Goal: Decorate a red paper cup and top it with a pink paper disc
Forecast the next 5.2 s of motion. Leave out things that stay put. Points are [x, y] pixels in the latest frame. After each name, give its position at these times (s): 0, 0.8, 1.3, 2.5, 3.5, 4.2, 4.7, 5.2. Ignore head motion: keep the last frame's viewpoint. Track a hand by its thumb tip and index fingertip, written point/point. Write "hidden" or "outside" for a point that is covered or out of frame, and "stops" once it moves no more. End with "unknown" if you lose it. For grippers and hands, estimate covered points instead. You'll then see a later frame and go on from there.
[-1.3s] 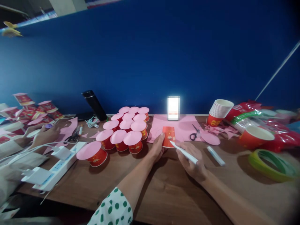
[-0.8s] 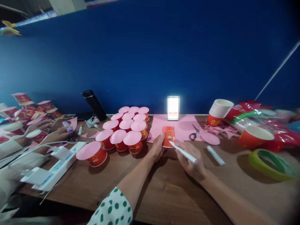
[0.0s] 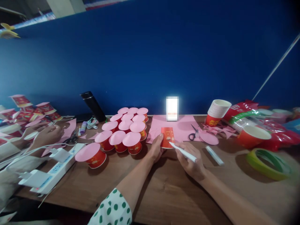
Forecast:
white marker pen: [184, 153] [185, 151] [186, 151] [185, 152] [186, 150] [187, 152] [195, 148] [181, 145]
left hand: [164, 133]/[168, 135] [162, 133]/[168, 134] [161, 133]/[168, 135] [163, 133]/[168, 135] [161, 132]/[167, 135] [161, 133]/[168, 135] [158, 132]/[168, 134] [157, 131]/[168, 134]
right hand: [178, 150]/[174, 146] [180, 149]/[176, 146] [181, 148]/[177, 146] [180, 150]/[176, 147] [182, 148]/[178, 146] [181, 149]/[178, 150] [187, 144]/[183, 142] [179, 146]/[175, 138]

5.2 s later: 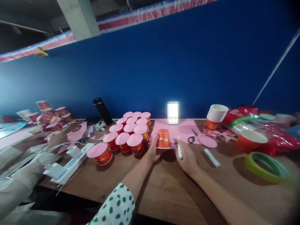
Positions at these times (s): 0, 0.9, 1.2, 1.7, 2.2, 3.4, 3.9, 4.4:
white marker pen: [179, 147] [179, 150] [178, 150] [179, 150] [178, 150] [180, 157] [177, 158] [177, 158]
right hand: [177, 148]/[174, 140] [176, 149]/[175, 141] [176, 149]/[175, 141] [176, 150]/[174, 141] [176, 150]/[174, 141] [176, 155]/[173, 151] [173, 158]/[169, 151] [173, 158]/[169, 152]

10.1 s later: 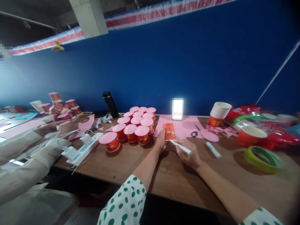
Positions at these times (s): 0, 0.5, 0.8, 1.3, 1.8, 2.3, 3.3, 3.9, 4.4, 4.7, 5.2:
white marker pen: [180, 147] [181, 147] [182, 145] [181, 145] [181, 145] [181, 145] [180, 146] [186, 143] [183, 143] stops
right hand: [178, 146]/[174, 143] [178, 146]/[174, 142] [179, 144]/[176, 140] [179, 145]/[175, 140] [178, 145]/[174, 141] [179, 145]/[176, 140] [177, 146]/[174, 142] [182, 141]/[179, 142] stops

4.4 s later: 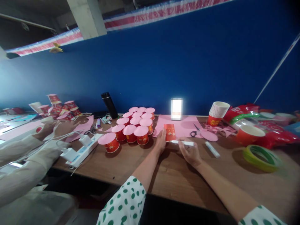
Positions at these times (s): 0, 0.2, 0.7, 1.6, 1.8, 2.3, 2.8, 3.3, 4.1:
right hand: [179, 141]/[177, 143] [179, 141]/[177, 143] [179, 141]/[177, 143] [182, 138]/[179, 141] [182, 138]/[180, 141] [184, 137]/[181, 140] [180, 143]/[175, 139] stops

